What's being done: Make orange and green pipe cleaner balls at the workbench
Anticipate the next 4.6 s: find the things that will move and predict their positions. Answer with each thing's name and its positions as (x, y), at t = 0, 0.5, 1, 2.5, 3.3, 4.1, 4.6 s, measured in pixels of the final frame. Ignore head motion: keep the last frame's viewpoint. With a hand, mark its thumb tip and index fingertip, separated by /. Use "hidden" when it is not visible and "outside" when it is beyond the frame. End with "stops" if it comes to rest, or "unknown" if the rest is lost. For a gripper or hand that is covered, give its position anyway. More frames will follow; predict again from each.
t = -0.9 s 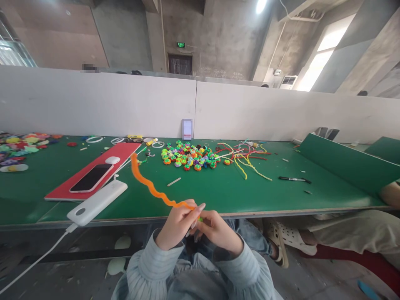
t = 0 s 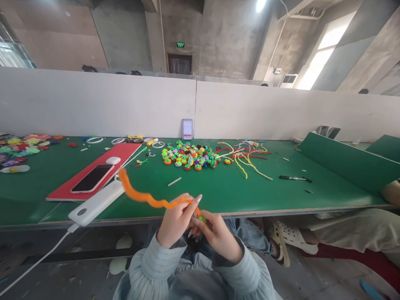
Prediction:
orange pipe cleaner: (156, 203) (164, 182) (173, 222) (201, 261) (198, 248) (186, 209) (186, 209)
green pipe cleaner ball: (202, 219) (205, 220) (204, 208) (210, 201) (220, 192) (223, 186) (224, 186)
left hand: (199, 201)/(195, 216) (196, 197)/(190, 213) (202, 212)/(196, 231) (206, 219)/(205, 234) (206, 217)/(214, 231) (181, 212)/(187, 203) (180, 214)/(187, 205)
right hand: (194, 219)/(190, 224) (199, 221)/(199, 208) (201, 210)/(195, 208) (217, 189)/(206, 200) (220, 187)/(209, 187) (233, 178)/(217, 183) (231, 181)/(220, 181)

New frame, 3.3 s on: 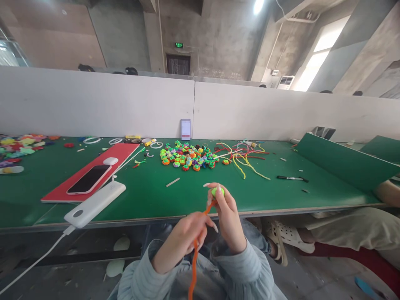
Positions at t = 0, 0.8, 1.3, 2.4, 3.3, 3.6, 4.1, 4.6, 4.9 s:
orange pipe cleaner: (196, 248) (184, 210) (184, 209) (211, 228) (207, 207) (206, 206) (210, 248) (206, 250) (203, 254)
green pipe cleaner ball: (217, 193) (221, 186) (222, 186) (217, 190) (211, 198) (209, 198) (208, 201) (206, 204) (208, 208)
left hand: (204, 217)/(212, 231) (179, 213)/(185, 204) (178, 214)/(185, 205) (202, 215)/(199, 241) (211, 211)/(206, 235) (202, 205)/(209, 211) (207, 212)/(207, 230) (204, 210)/(202, 225) (203, 210)/(199, 231)
right hand: (218, 187)/(207, 187) (231, 178)/(215, 183) (229, 181)/(218, 182) (224, 183)/(216, 192) (216, 192)/(205, 197) (215, 192)/(203, 197) (215, 194)/(201, 199) (211, 200)/(197, 202) (208, 206)/(196, 201)

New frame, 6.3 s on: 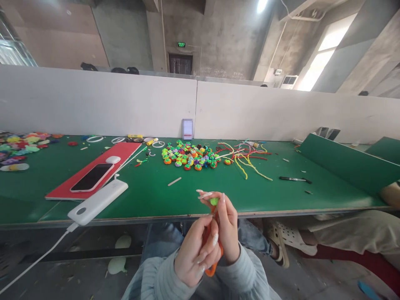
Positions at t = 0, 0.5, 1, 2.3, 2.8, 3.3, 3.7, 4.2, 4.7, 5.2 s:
orange pipe cleaner: (211, 268) (208, 271) (205, 270) (212, 238) (211, 249) (224, 275) (199, 207) (187, 197) stops
green pipe cleaner ball: (214, 202) (212, 204) (214, 210) (211, 206) (215, 206) (205, 224) (209, 217) (209, 218) (207, 221) (204, 226)
left hand: (211, 216)/(214, 237) (209, 216)/(209, 241) (211, 217)/(212, 244) (211, 210)/(214, 219) (209, 212)/(209, 217) (208, 202)/(202, 216) (186, 183)/(180, 197) (168, 177)/(167, 188) (169, 175)/(167, 184) (171, 174)/(169, 183)
right hand: (221, 197)/(207, 199) (218, 201)/(205, 204) (226, 206)/(205, 201) (214, 203)/(204, 199) (217, 204)/(207, 201) (205, 209)/(197, 227) (218, 196)/(201, 221) (216, 198)/(201, 221) (212, 204)/(199, 224) (204, 217)/(196, 228)

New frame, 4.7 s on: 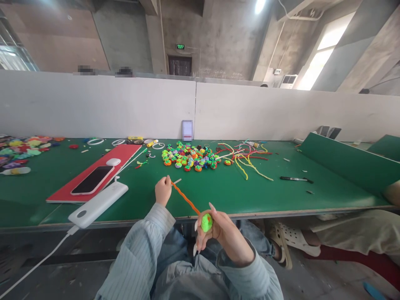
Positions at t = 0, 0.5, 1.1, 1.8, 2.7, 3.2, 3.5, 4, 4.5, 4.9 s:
orange pipe cleaner: (187, 200) (188, 200) (187, 200) (187, 202) (185, 200) (195, 193) (207, 191) (186, 189) (190, 190) (191, 193)
green pipe cleaner ball: (207, 223) (203, 228) (202, 230) (200, 231) (200, 228) (203, 216) (198, 223) (196, 225) (200, 227) (198, 235)
left hand: (169, 176)/(168, 186) (171, 176)/(169, 185) (173, 177)/(172, 186) (173, 177)/(172, 186) (172, 175)/(170, 185) (173, 176)/(178, 181) (198, 199)/(196, 190) (195, 196)/(190, 190) (195, 199)/(189, 194) (196, 199)/(190, 196)
right hand: (212, 206)/(199, 226) (204, 218)/(196, 230) (202, 218)/(192, 228) (198, 224)/(191, 234) (206, 212)/(187, 224) (216, 198)/(193, 210) (198, 218)/(186, 221) (195, 214)/(189, 225) (200, 215)/(195, 226) (195, 225)/(193, 235)

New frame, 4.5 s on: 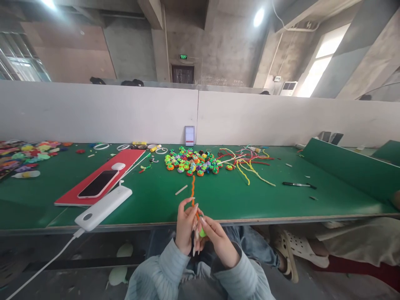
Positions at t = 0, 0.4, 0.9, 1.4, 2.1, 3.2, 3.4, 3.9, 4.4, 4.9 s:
orange pipe cleaner: (193, 194) (193, 197) (189, 196) (190, 198) (186, 199) (185, 192) (180, 183) (184, 172) (177, 174) (188, 177)
green pipe cleaner ball: (203, 232) (201, 239) (201, 235) (203, 231) (213, 224) (211, 207) (204, 205) (199, 187) (201, 187) (201, 190)
left hand: (198, 203)/(192, 199) (199, 204)/(193, 201) (196, 204)/(190, 200) (195, 203)/(192, 202) (193, 204)/(189, 196) (203, 212)/(199, 202) (198, 201)/(196, 193) (198, 184)/(200, 181) (198, 185)/(199, 186) (201, 186)/(201, 191)
right hand: (202, 219)/(198, 230) (198, 229)/(196, 240) (198, 228)/(193, 240) (197, 229)/(193, 235) (200, 228)/(204, 224) (215, 198)/(205, 204) (200, 199)/(199, 207) (200, 179)/(199, 184) stops

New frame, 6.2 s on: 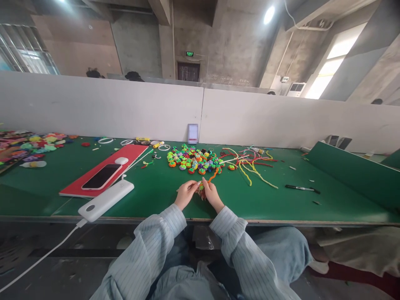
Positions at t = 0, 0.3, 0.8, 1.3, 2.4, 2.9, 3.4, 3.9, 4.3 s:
orange pipe cleaner: (213, 177) (217, 173) (226, 188) (200, 176) (219, 177) (221, 174) (221, 180) (219, 173) (218, 174)
left hand: (200, 183)/(200, 187) (200, 183)/(199, 188) (197, 180)/(194, 188) (197, 181)/(196, 187) (199, 181)/(196, 188) (197, 181)/(195, 190) (197, 180)/(194, 189) (199, 183)/(196, 191) (200, 192)/(198, 190)
right hand: (202, 178)/(200, 188) (202, 179)/(197, 182) (199, 184)/(194, 180) (200, 181)/(197, 186) (201, 180)/(201, 191) (201, 181)/(199, 189) (201, 180)/(196, 184) (199, 182)/(197, 188) (201, 182)/(200, 191)

